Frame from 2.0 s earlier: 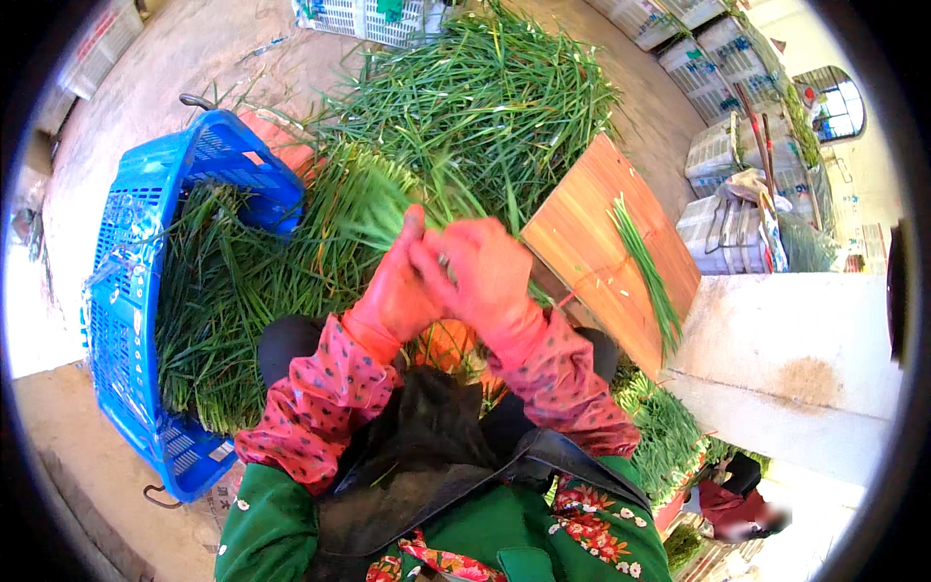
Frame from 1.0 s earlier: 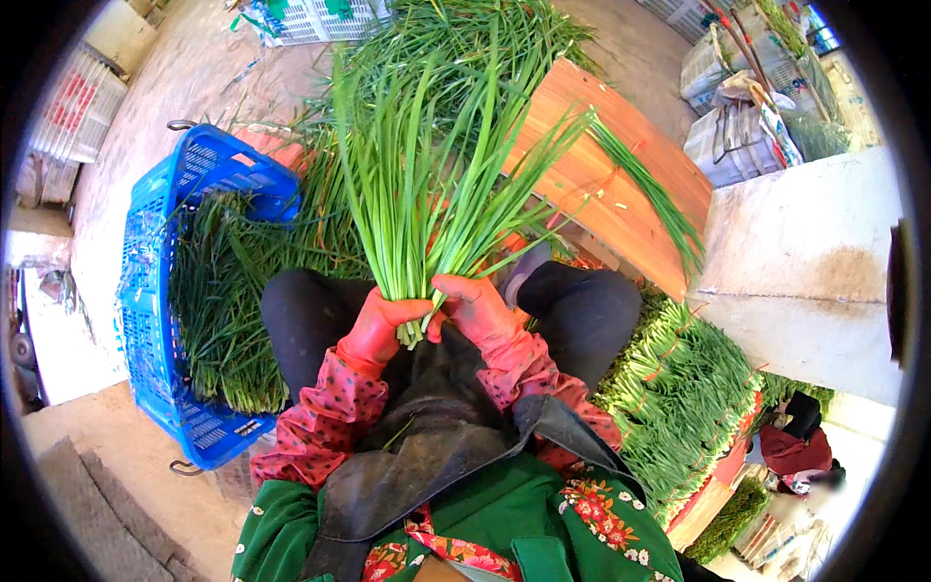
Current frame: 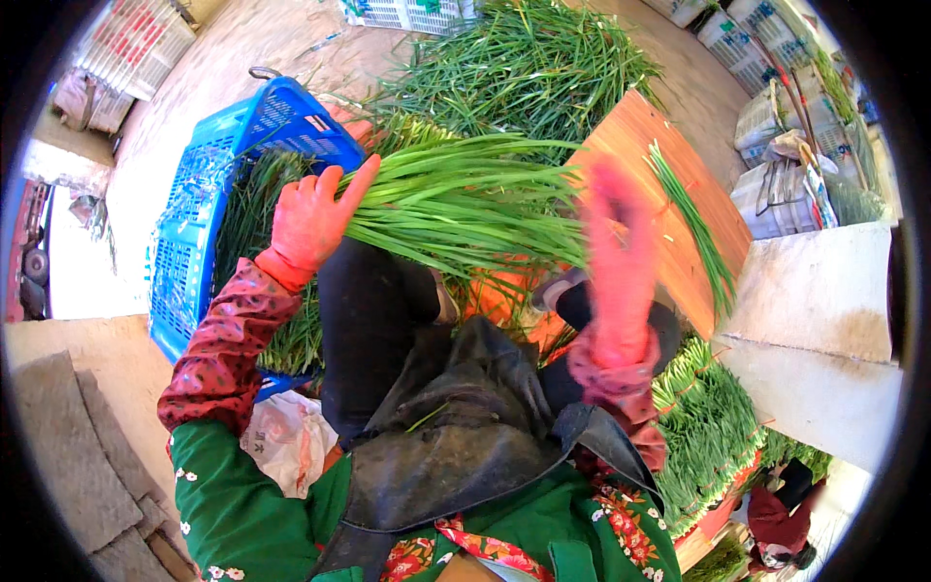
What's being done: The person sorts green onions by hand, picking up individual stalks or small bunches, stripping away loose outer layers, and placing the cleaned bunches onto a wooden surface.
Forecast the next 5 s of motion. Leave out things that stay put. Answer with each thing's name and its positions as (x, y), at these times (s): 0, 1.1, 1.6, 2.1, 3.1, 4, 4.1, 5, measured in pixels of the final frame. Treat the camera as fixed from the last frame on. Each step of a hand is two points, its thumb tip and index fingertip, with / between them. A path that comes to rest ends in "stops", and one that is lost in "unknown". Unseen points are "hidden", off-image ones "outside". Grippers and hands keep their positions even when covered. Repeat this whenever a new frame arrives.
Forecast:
bunch of green onions: (451, 204) (411, 249) (422, 244) (478, 239) (533, 190) (432, 240) (425, 242) (421, 253)
left hand: (342, 199)/(371, 158) (343, 297)/(344, 233) (356, 297)/(360, 225) (395, 274)/(407, 203) (531, 269)/(531, 213) (408, 320)/(419, 274) (406, 323)/(416, 275) (409, 327)/(418, 284)
right hand: (586, 202)/(607, 163) (403, 283)/(399, 265) (405, 309)/(404, 286) (617, 189)/(630, 164) (549, 168)/(538, 143) (486, 185)/(485, 192) (487, 191)/(480, 201) (473, 209)/(467, 224)

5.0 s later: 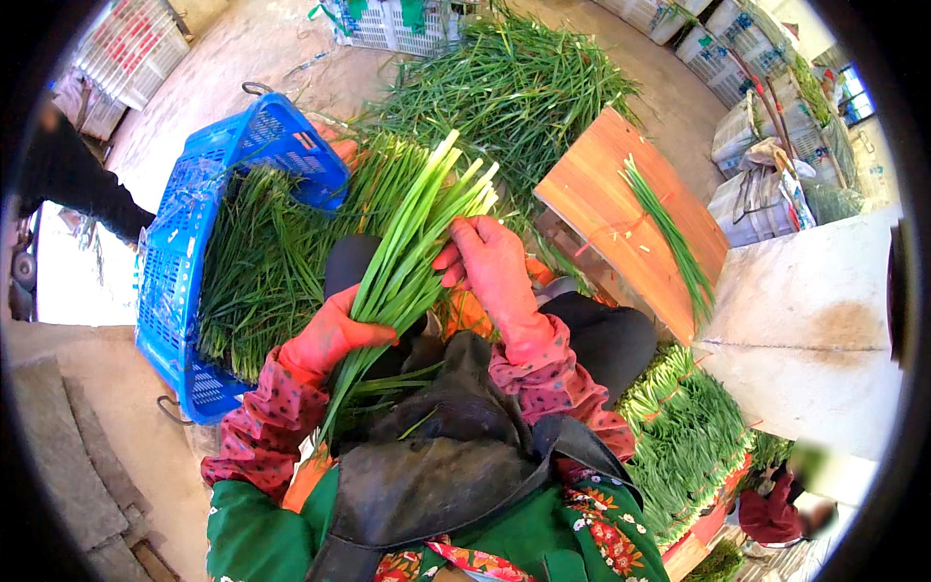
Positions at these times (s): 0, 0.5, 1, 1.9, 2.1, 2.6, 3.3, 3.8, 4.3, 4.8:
bunch of green onions: (403, 265) (397, 270) (466, 188) (496, 334) (510, 341) (514, 322) (672, 216) (645, 217) stops
large loose bunch of green onions: (378, 189) (378, 189) (378, 189) (378, 189) (378, 189) (378, 189) (378, 189) (378, 189) (396, 144) (406, 135)
left hand: (392, 336)/(400, 296) (395, 330)/(405, 291) (419, 269)/(430, 192) (498, 283)/(529, 240) (515, 295)/(546, 253) (506, 245)/(524, 221) (351, 169)/(370, 161) (378, 233)/(376, 230) (380, 192)/(360, 179) (396, 197)/(388, 182)
right hand: (453, 222)/(447, 237) (407, 359)/(410, 376) (417, 227)/(423, 205) (517, 335)/(511, 315) (524, 145)/(507, 112) (503, 321)/(538, 242) (683, 242)/(685, 202) (639, 219)/(656, 188) (444, 187)/(446, 193) (423, 180)/(423, 181)

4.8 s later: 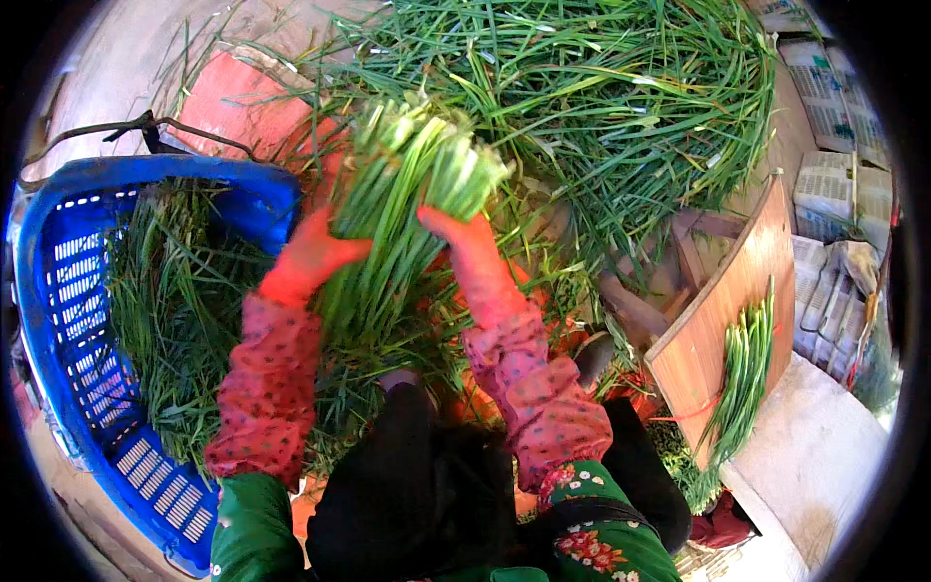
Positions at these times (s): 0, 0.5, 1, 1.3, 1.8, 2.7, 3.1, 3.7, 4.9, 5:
large loose bunch of green onions: (396, 211) (378, 213) (366, 202) stops
bunch of green onions: hidden hidden hidden hidden (408, 270) (335, 259) (403, 273) (393, 265) (425, 269) (416, 265)
left hand: (376, 246)/(362, 193) (448, 288)/(445, 245) (490, 312)/(499, 276) (487, 318)/(497, 302) (425, 275)/(422, 271) (361, 216)/(373, 201) (429, 272)/(432, 267) (417, 265)/(422, 257) (453, 276)/(456, 272) (447, 270)/(450, 267)
right hand: (428, 208)/(426, 196) (488, 267)/(488, 262) (520, 299)/(510, 287) (529, 295)/(517, 287) (535, 327)/(549, 331) (456, 360)/(459, 338) (485, 207)/(501, 217) (507, 341)/(499, 334) (530, 260)/(529, 245) (517, 258)/(517, 240)

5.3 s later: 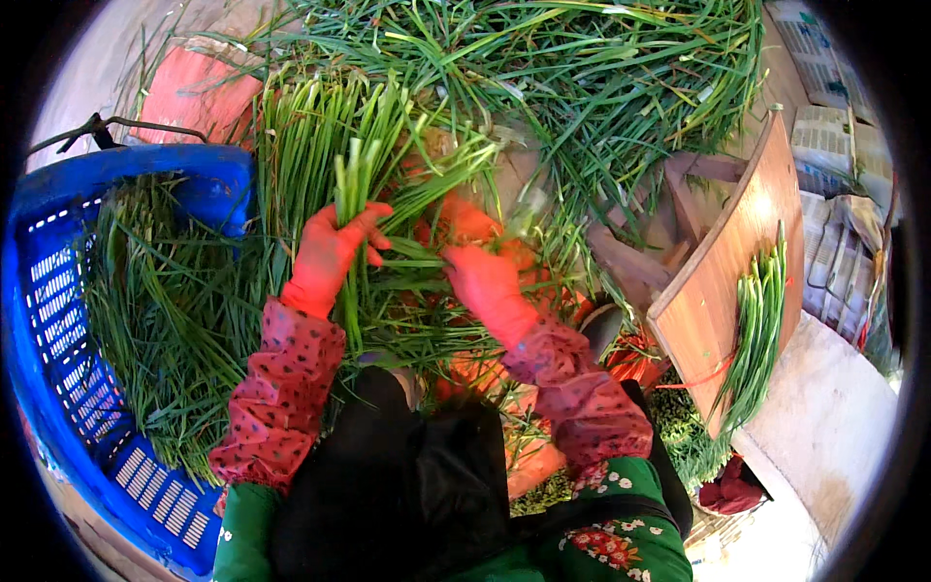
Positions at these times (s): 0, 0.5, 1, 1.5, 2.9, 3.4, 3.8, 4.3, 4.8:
bunch of green onions: (349, 233) (338, 228) (360, 234) (424, 240) (367, 215) (162, 316) (395, 241) (243, 266) (300, 268)
handful of loose onion leaves: hidden hidden hidden hidden (418, 336) (418, 336) (418, 336) (458, 335) (675, 93)
left hand: (368, 211)/(378, 210) (360, 213)/(369, 211) (379, 224)/(389, 224) (439, 243)/(437, 218) (395, 220)/(399, 195) (139, 231)/(181, 183) (418, 253)/(422, 233) (241, 198)/(256, 191) (316, 245)/(325, 234)
right hand: (461, 273)/(453, 252) (421, 268)/(405, 236) (484, 202)/(487, 213) (486, 213)/(488, 224) (463, 163)/(454, 165) (512, 284)/(516, 270) (469, 215)/(463, 207) (449, 345)/(447, 306) (626, 147)/(638, 136)

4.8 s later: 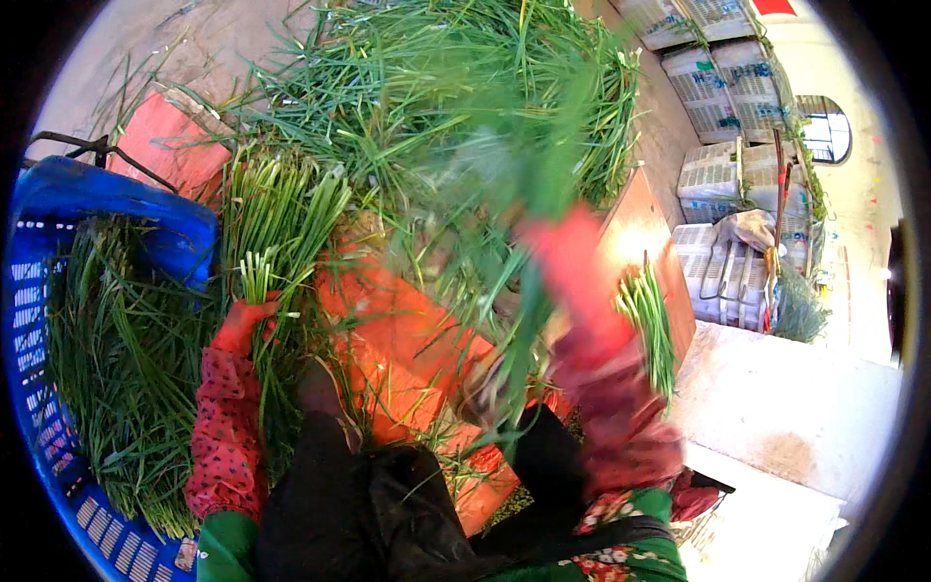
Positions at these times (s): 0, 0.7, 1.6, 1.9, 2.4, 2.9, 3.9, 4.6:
large loose bunch of green onions: (284, 226) (284, 226) (321, 253) (342, 239) stops
bunch of green onions: (262, 320) (336, 344) (258, 309) (232, 303) (293, 309) (361, 320) (310, 304) (303, 296)
left hand: (278, 300)/(283, 293) (365, 332)/(372, 337) (271, 286)/(263, 280) (262, 282)/(256, 281) (323, 296)/(320, 296) (376, 334)/(372, 317) (337, 291)/(335, 295) (327, 285)/(327, 290)
right hand: (517, 222)/(528, 214) (331, 289)/(330, 259) (324, 299)/(327, 298) (373, 330)/(369, 331) (425, 298)/(427, 314) (405, 294)/(401, 296) (409, 257)/(426, 266) (442, 292)/(449, 300)

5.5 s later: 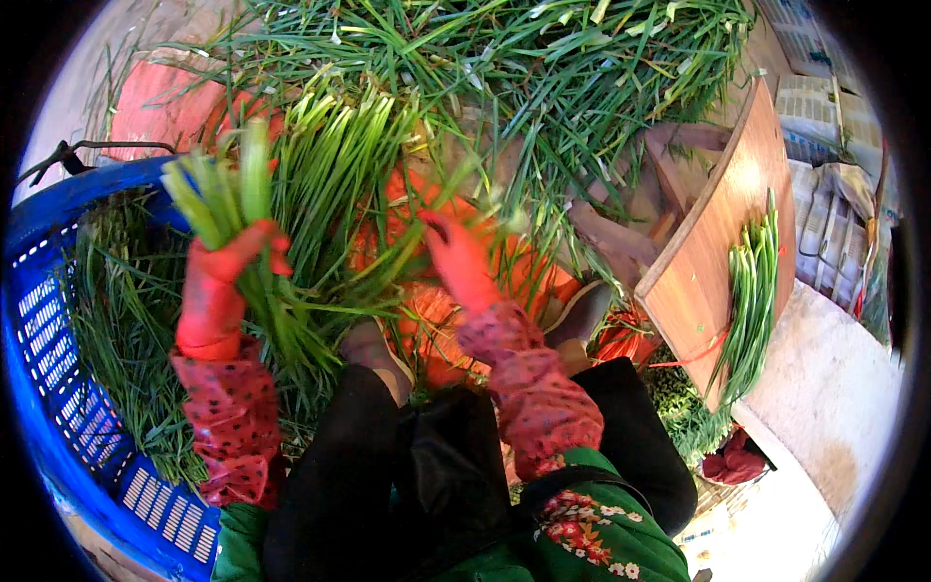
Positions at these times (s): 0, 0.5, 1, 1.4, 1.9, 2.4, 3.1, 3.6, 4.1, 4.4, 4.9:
bunch of green onions: (250, 247) (286, 246) (276, 256) (285, 244) (314, 252) (306, 253) (270, 263) (247, 270) (279, 267) (311, 273) (318, 290)
left hand: (265, 224)/(274, 202) (303, 221)/(309, 200) (291, 225)/(303, 223) (303, 221)/(310, 217) (332, 235)/(334, 223) (333, 239)/(335, 225) (282, 243)/(283, 207) (257, 252)/(267, 233) (298, 256)/(301, 238) (334, 266)/(335, 253) (348, 287)/(347, 273)
right hand: (426, 229)/(431, 221) (366, 151)/(392, 159) (449, 222)/(449, 224) (462, 211)/(477, 217) (407, 119)/(434, 120) (430, 118)/(446, 131) (331, 143)/(349, 145) (374, 176)/(380, 178) (491, 251)/(494, 255) (451, 177)/(454, 188) (441, 155)/(451, 169)

